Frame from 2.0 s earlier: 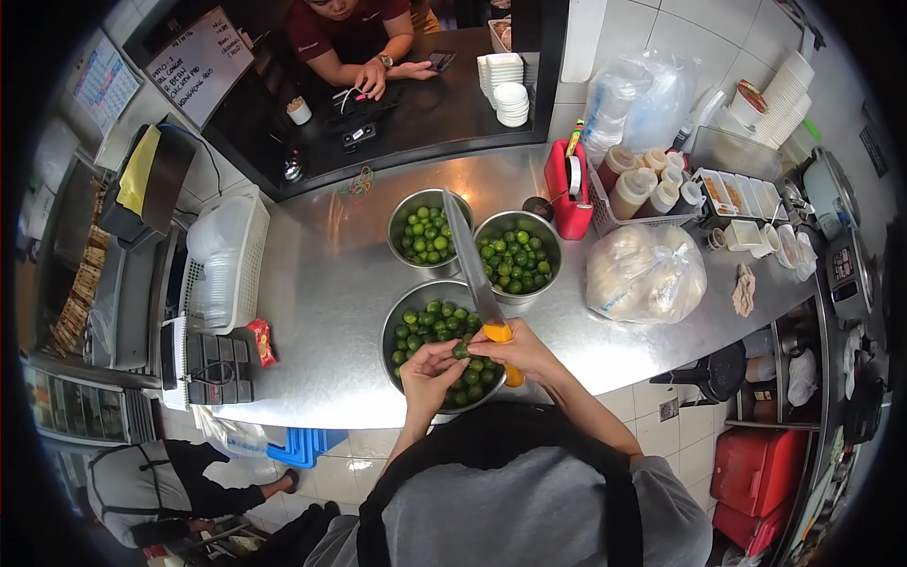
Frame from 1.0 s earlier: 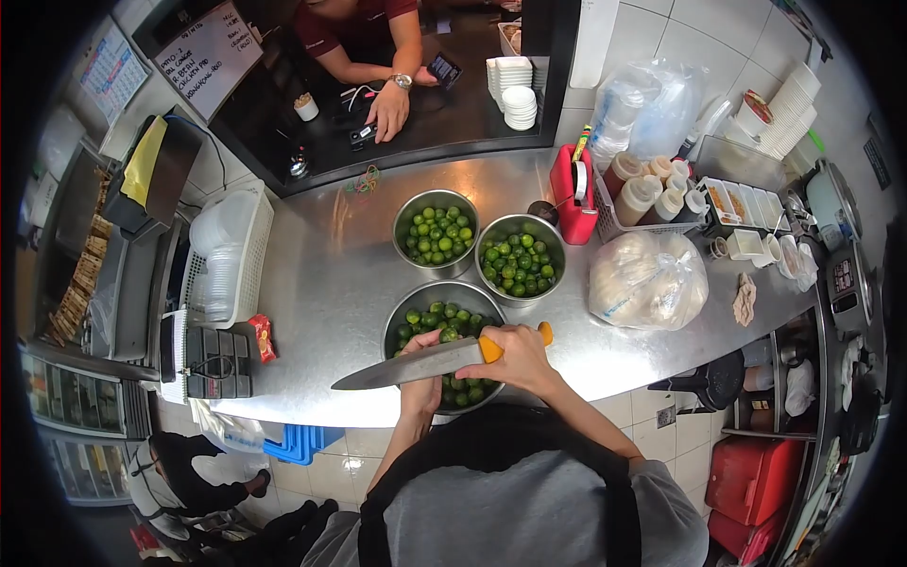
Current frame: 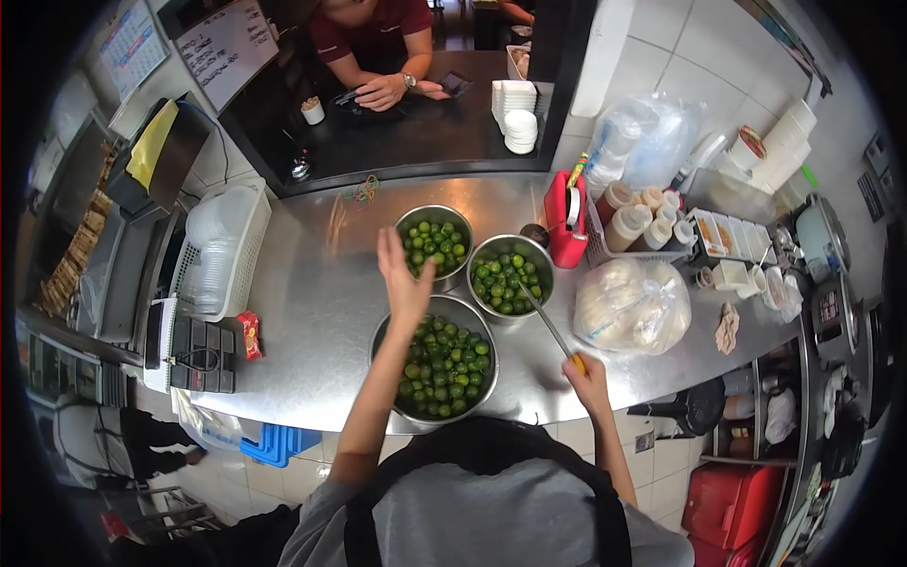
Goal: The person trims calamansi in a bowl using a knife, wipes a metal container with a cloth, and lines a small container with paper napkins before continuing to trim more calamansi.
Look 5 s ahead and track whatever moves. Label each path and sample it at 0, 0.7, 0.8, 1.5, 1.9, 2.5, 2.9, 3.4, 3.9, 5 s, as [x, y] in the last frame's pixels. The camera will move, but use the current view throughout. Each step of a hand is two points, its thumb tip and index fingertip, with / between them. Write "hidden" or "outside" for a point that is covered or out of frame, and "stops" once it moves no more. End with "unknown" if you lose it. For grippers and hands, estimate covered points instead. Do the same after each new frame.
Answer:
knife with orange handle: [553, 329] [551, 356] stops
small steel container: [434, 244] [420, 217] [435, 211] [551, 241] [548, 235] [555, 235] [554, 236] [552, 237] [544, 228] [549, 227]
left hand: [431, 259]/[391, 227] [385, 219]/[382, 198] [394, 208]/[391, 185] [528, 307]/[477, 233] [526, 310]/[484, 237] [560, 250]/[559, 220] [532, 270]/[528, 257] [560, 236]/[561, 218] [552, 247]/[554, 229] [563, 262]/[563, 234]
right hand: [558, 363]/[572, 375] [577, 376]/[591, 365] [575, 336]/[585, 331] [565, 260]/[587, 214] [556, 256]/[576, 207] [571, 236]/[597, 199] [571, 236]/[595, 204] [584, 231]/[599, 198] [560, 232]/[586, 196] [565, 232]/[594, 193]

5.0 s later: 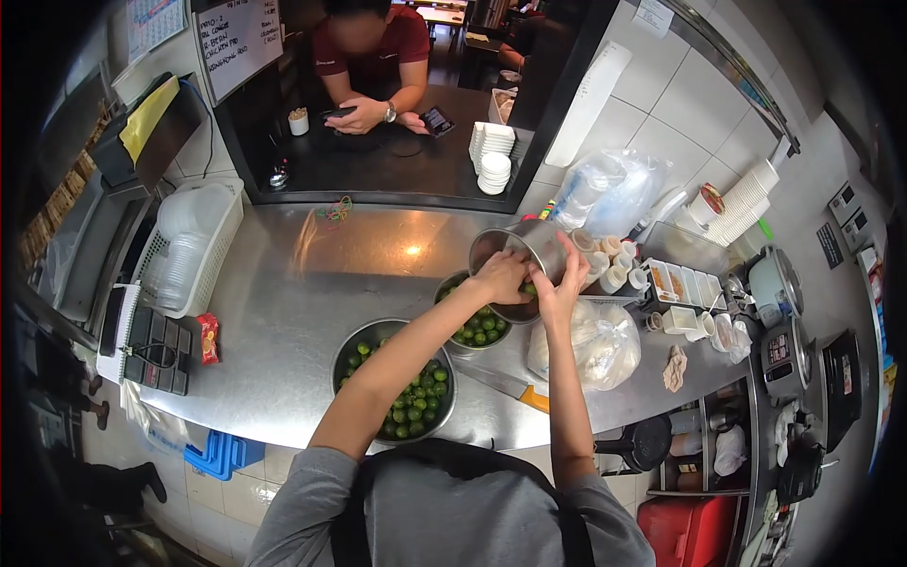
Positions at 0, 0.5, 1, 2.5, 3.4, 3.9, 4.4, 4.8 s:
small steel container: [519, 265] [519, 268] [529, 269] [606, 333] [568, 357] [525, 321] [376, 364] [267, 462]
small steel container of calamansi: [475, 319] [475, 319] [475, 319] [473, 309] [442, 166] stops
left hand: [525, 298]/[527, 273] [517, 304]/[523, 274] [488, 311]/[492, 293] [439, 305]/[450, 301] [433, 172]/[422, 159] [461, 199]/[434, 190] [322, 398]/[306, 354] [272, 504]/[231, 483]
right hand: [533, 270]/[562, 238] [533, 271]/[563, 241] [540, 270]/[570, 240] [649, 348]/[633, 331] [609, 362]/[603, 361] [559, 322]/[553, 309] [430, 323]/[403, 325] [302, 450]/[276, 420]

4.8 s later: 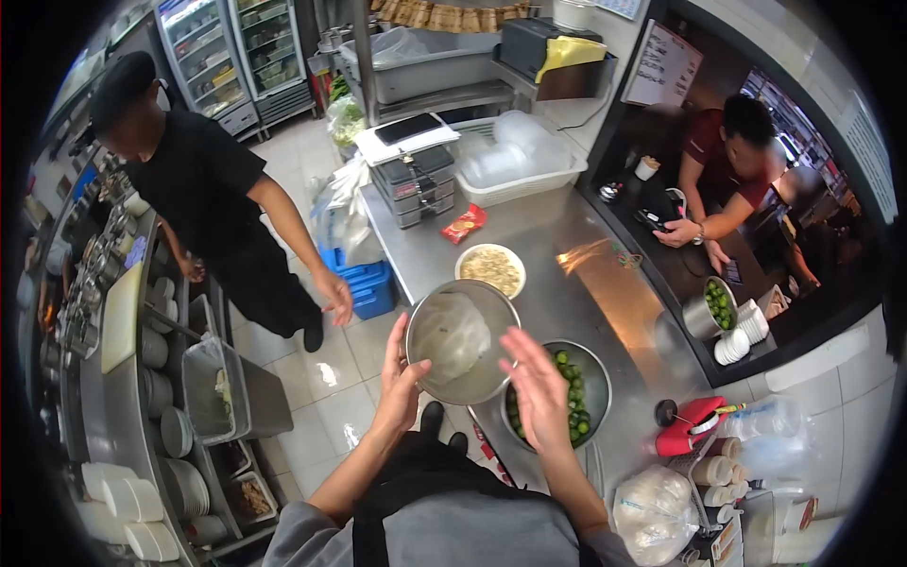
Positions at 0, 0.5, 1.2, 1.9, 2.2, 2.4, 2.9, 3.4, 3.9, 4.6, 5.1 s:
small steel container: [462, 342] [305, 328] [173, 324] [143, 344] [138, 366] [139, 365] [155, 359] [244, 329] [321, 392] [373, 498] [307, 503]
beige cloth: outside outside outside outside outside outside outside outside outside outside [336, 531]
left hand: [429, 366]/[406, 316] [281, 351]/[264, 310] [160, 341]/[159, 341] [157, 351]/[133, 357] [158, 374]/[133, 363] [160, 376]/[136, 361] [171, 369]/[146, 374] [215, 338]/[226, 338] [302, 370]/[302, 377] [371, 484]/[368, 478] [327, 514]/[323, 509]
right hand: [519, 369]/[518, 332] [288, 353]/[277, 348] [180, 332]/[182, 330] [174, 379]/[171, 381] [160, 373]/[161, 377] [160, 358]/[158, 371] [166, 354]/[168, 357] [247, 360]/[249, 360] outside outside [348, 553]/[347, 536]

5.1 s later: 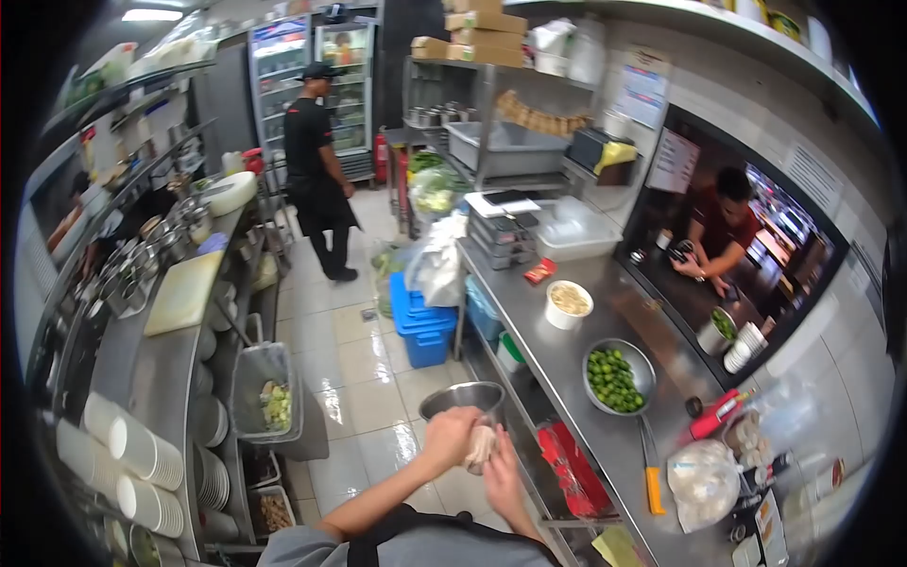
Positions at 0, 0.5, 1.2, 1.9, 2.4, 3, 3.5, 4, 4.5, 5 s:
small steel container: [462, 414] [368, 416] [366, 383] [377, 431] [354, 399] [400, 414] [435, 377] [472, 310] [498, 287] [487, 271]
beige cloth: [480, 445] [416, 377] [417, 422] [411, 411] [435, 408] [382, 414] [435, 386] [549, 356] [551, 319] [531, 370]
left hand: [482, 420]/[476, 419] [396, 395]/[381, 404] [388, 405]/[368, 413] [363, 388]/[369, 386] [332, 387]/[335, 369] [374, 398]/[384, 381] [411, 366]/[425, 354] [448, 309]/[442, 290] [472, 284]/[473, 266] [465, 276]/[480, 266]
right hand: [490, 466]/[493, 447] [423, 385]/[430, 366] [420, 409]/[404, 402] [401, 439]/[399, 425] [417, 407]/[418, 399] [372, 416]/[377, 402] [419, 396]/[422, 394] [540, 356]/[537, 346] [550, 307]/[542, 304] [453, 304]/[453, 291]

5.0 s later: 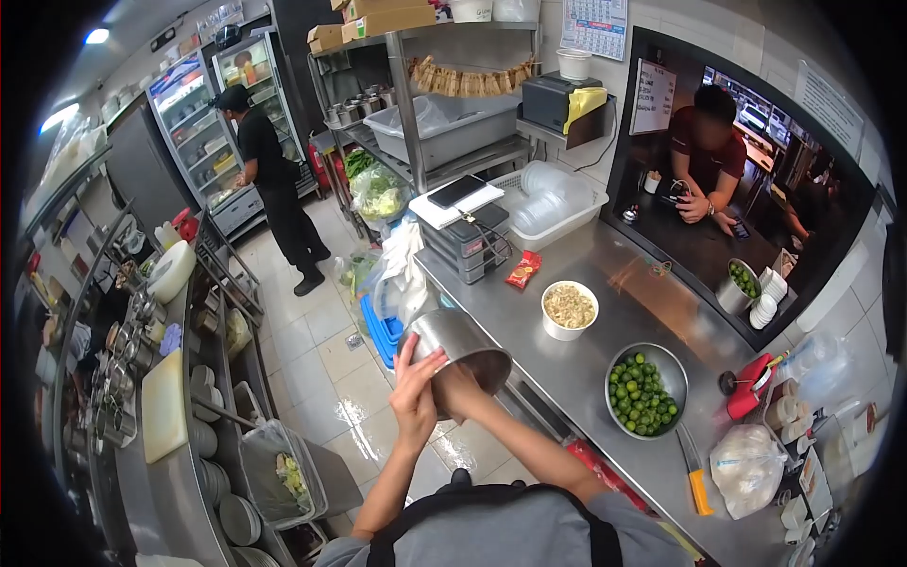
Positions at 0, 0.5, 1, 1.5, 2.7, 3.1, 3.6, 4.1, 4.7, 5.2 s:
small steel container: [456, 360] [457, 312] [655, 298] [643, 303] hidden hidden hidden [641, 304] stops
beige cloth: [541, 427] [534, 464] [722, 518] [740, 382] [706, 362] stops
white paper napkin: hidden hidden hidden hidden outside outside outside [505, 159] [643, 307] [646, 307]
left hand: [428, 375]/[444, 359] [440, 322]/[455, 311] [635, 283]/[644, 265] [636, 281]/[624, 264] [363, 172]/[370, 171] [365, 168]/[371, 167] [368, 154]/[377, 154] [485, 181]/[478, 146] [642, 284]/[645, 283] [635, 302]/[635, 302]
right hand: [428, 385]/[423, 365] [530, 451]/[530, 447] [728, 493]/[728, 495] [749, 357]/[753, 345] outside outside outside [524, 126]/[517, 122] [669, 302]/[666, 299] [642, 307]/[640, 306]

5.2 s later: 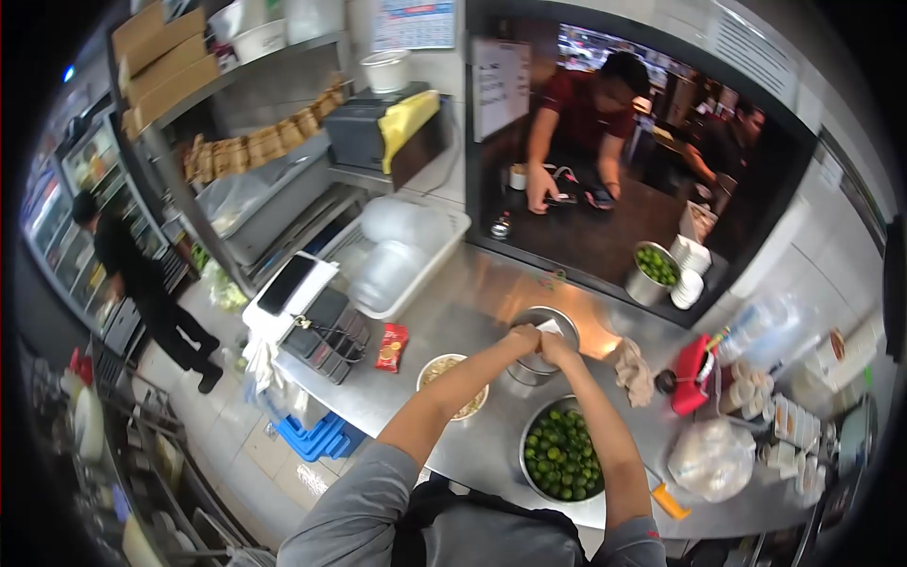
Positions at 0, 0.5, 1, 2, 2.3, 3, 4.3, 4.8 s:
clear plastic lid: hidden [396, 244] [426, 221] [447, 382] [451, 385] stops
small cup of dark sauce: [665, 381] [665, 381] [665, 381] [665, 381] [665, 381] [665, 381] [664, 380] [522, 263]
left hand: [531, 346]/[531, 343] [422, 250]/[423, 248] [423, 226]/[426, 222] [424, 369]/[414, 356] [432, 355]/[418, 343] [443, 355]/[446, 355] [431, 357]/[426, 342] [454, 308]/[456, 292]
right hand: [541, 350]/[539, 348] [523, 318]/[523, 322] [440, 243]/[443, 216] [470, 362]/[475, 350] [466, 355]/[471, 356] [454, 357]/[459, 355] [681, 365]/[683, 370] [528, 254]/[523, 250]

